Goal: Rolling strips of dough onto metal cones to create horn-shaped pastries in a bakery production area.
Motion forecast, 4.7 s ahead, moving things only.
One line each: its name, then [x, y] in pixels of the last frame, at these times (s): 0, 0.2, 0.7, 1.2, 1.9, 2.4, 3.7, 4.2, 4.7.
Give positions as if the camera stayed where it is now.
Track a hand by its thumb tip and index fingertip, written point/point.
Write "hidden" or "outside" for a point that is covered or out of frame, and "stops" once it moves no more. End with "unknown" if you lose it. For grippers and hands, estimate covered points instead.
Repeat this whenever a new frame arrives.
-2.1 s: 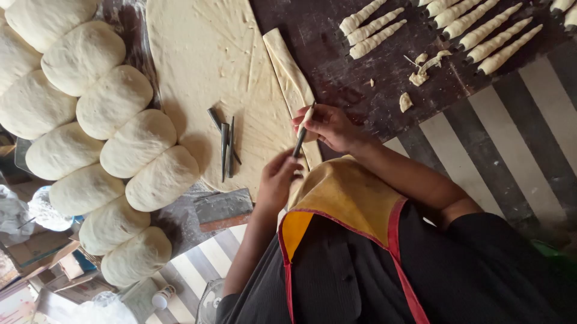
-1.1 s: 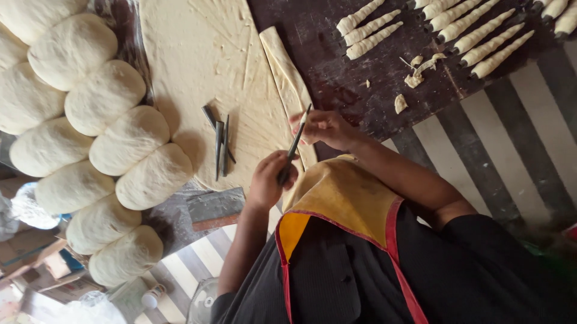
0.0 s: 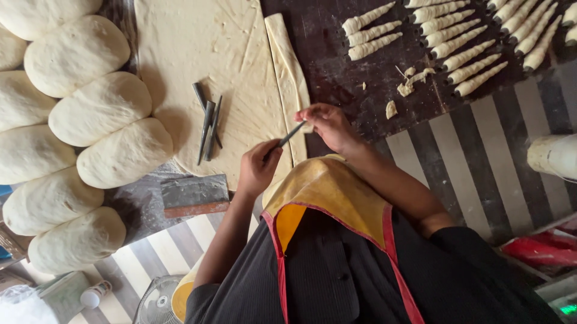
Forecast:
metal cone mold: [288, 138] [290, 135] [296, 133] [296, 127] [297, 133] [300, 126] [303, 115] [306, 113] [309, 115]
strip of dough: [307, 125] [308, 124] [308, 119] [306, 111] [310, 116] [312, 112] [308, 109] [312, 108] [318, 110]
left hand: [279, 149]/[278, 141] [282, 154]/[276, 141] [279, 153]/[285, 149] [285, 151]/[286, 140] [275, 148]/[285, 145] [273, 138]/[284, 139] [282, 137]/[280, 136] [273, 130]/[276, 130] [274, 142]/[273, 136]
right hand: [308, 114]/[302, 113] [308, 115]/[302, 101] [313, 111]/[308, 86] [303, 116]/[303, 81] [308, 123]/[298, 87] [305, 124]/[295, 88] [299, 126]/[288, 117] [297, 124]/[290, 112] [291, 99]/[283, 100]

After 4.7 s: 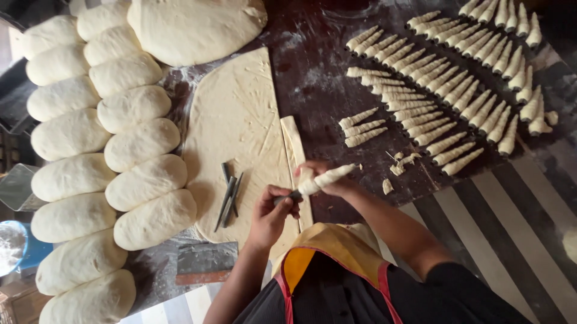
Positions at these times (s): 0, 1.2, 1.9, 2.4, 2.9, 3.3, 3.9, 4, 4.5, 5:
metal cone mold: [317, 184] [325, 183] [326, 182] [328, 182] [324, 171] [319, 172] [313, 168] [313, 170] [310, 178] [299, 169]
strip of dough: [325, 180] [328, 181] [328, 180] [331, 181] [326, 170] [321, 171] [313, 168] [313, 170] [310, 178] [299, 167]
left hand: [288, 200]/[287, 195] [300, 200]/[299, 198] [296, 197]/[296, 197] [296, 196]/[296, 196] [295, 193]/[298, 194] [299, 197]/[295, 190] [298, 196]/[296, 192] [296, 196]/[297, 197] [312, 204]/[304, 184] [283, 187]/[278, 179]
right hand: [304, 173]/[298, 175] [312, 197]/[305, 187] [308, 198]/[301, 189] [309, 199]/[303, 188] [308, 194]/[305, 186] [307, 197]/[301, 182] [306, 197]/[298, 188] [306, 199]/[299, 188] [301, 213]/[299, 204] [299, 203]/[294, 191]

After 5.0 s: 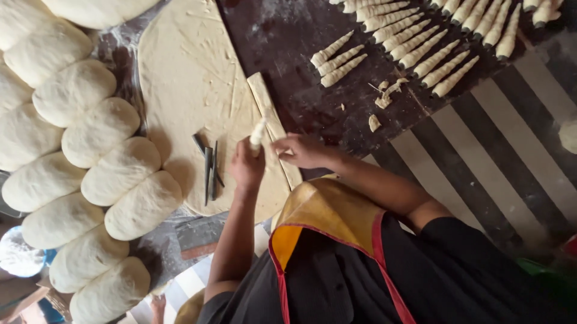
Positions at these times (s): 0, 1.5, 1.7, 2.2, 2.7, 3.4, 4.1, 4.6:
metal cone mold: [258, 135] [331, 33] stops
metal cone mold: [207, 174] [207, 174] [207, 174] [207, 174] [207, 174] [207, 174] [207, 174] [188, 150]
strip of dough: [258, 133] [332, 33] stops
strip of dough: [269, 110] [269, 110] [269, 110] [239, 138] [274, 74] [296, 87] [304, 121] [285, 141]
left hand: [258, 144]/[250, 138] [282, 105]/[276, 93] [249, 148]/[246, 141] [263, 182]/[262, 178] [276, 126]/[268, 117] [302, 157]/[302, 158] [277, 141]/[272, 129] [221, 143]/[216, 131]
right hand: [279, 157]/[271, 146] [316, 173]/[311, 168] [305, 171]/[305, 168] [286, 164]/[285, 160] [293, 58]/[285, 58] [339, 49]/[326, 50] [348, 90]/[338, 88] [313, 133]/[305, 133]

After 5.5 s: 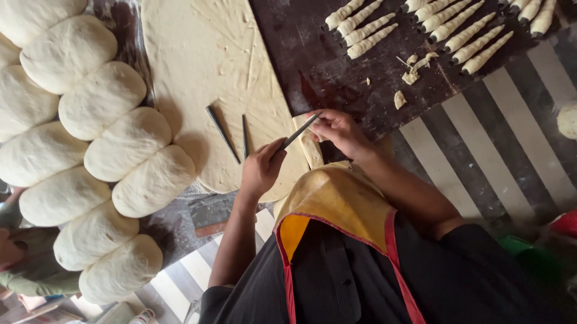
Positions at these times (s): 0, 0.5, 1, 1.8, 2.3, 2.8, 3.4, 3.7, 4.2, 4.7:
metal cone mold: [294, 137] [312, 147] [315, 151] [326, 149] [324, 141] [317, 137] [303, 141] [298, 143] [296, 142] [300, 137]
strip of dough: [312, 131] [325, 123] [328, 127] [336, 128] [338, 124] [337, 124] [313, 136] [309, 139] [300, 140] [301, 135]
left hand: [284, 153]/[283, 140] [289, 165]/[296, 162] [287, 159]/[292, 157] [290, 153]/[295, 144] [281, 146]/[287, 142] [276, 141]/[287, 139] [284, 144]/[289, 140] [285, 143]/[288, 137] [286, 141]/[292, 138] [288, 142]/[293, 141]
right hand: [315, 126]/[307, 121] [315, 122]/[310, 105] [311, 119]/[303, 118] [313, 124]/[304, 119] [314, 121]/[308, 114] [317, 129]/[312, 117] [317, 136]/[312, 121] [314, 139]/[309, 125] [310, 140]/[305, 124] [308, 140]/[304, 125]

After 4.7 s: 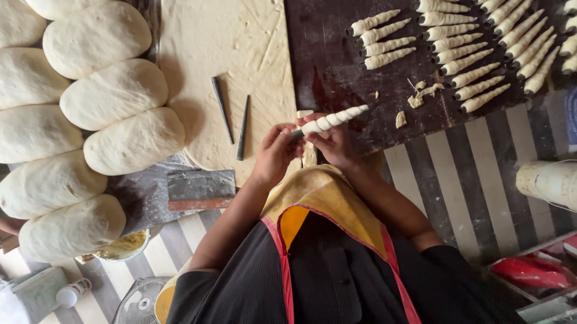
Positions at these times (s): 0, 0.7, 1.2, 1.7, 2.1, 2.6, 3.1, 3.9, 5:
metal cone mold: [325, 123] [324, 120] [320, 112] [319, 111] [318, 107] [315, 112] [302, 89] [333, 36] hidden
metal cone mold: [243, 129] [243, 129] [243, 129] [243, 129] [243, 129] [243, 129] [243, 129] [243, 129] [233, 122]
strip of dough: [333, 120] [327, 119] [322, 112] [321, 110] [320, 105] [317, 110] [304, 87] [333, 36] hidden
strip of dough: [309, 151] [309, 151] [309, 151] [309, 151] [309, 151] [309, 151] [309, 151] [309, 151] [300, 130]
left hand: [287, 132]/[291, 132] [283, 131]/[285, 130] [284, 134]/[282, 133] [282, 133]/[281, 131] [283, 133]/[281, 129] [298, 135]/[282, 115] [285, 110]/[282, 103] [336, 49]/[330, 39] [231, 139]/[228, 132]
right hand: [307, 135]/[306, 119] [300, 135]/[297, 119] [295, 135]/[291, 121] [295, 134]/[290, 120] [295, 132]/[289, 118] [290, 141]/[289, 137] [300, 146]/[295, 137] [348, 134]/[352, 121] [307, 118]/[308, 113]

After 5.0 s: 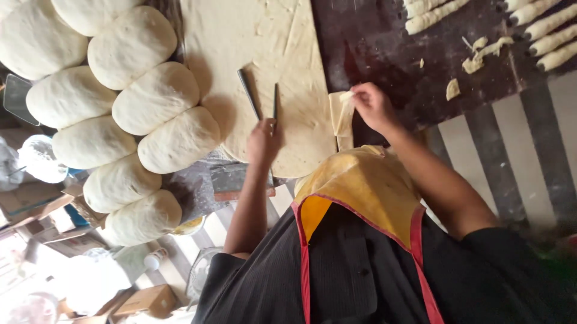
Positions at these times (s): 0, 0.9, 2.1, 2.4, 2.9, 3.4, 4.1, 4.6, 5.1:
metal cone mold: [275, 110] [353, 102] [355, 107] [357, 99] [358, 103] [359, 96] [353, 100] [345, 103] [344, 103]
strip of dough: [343, 112] [352, 107] [353, 94] [353, 83] [356, 84] [360, 84] [366, 91] [361, 96] [360, 96]
left hand: [274, 124]/[271, 117] [322, 116]/[323, 105] [320, 124]/[325, 118] [320, 119]/[321, 113] [322, 117]/[326, 112] [316, 111]/[327, 107] [305, 107]/[313, 105] stops
right hand: [352, 96]/[352, 91] [352, 96]/[346, 89] [350, 90]/[341, 87] [351, 85]/[343, 78] [350, 89]/[344, 74] [353, 88]/[345, 78] [349, 100]/[344, 89] [345, 105]/[340, 94] [343, 108]/[339, 93]

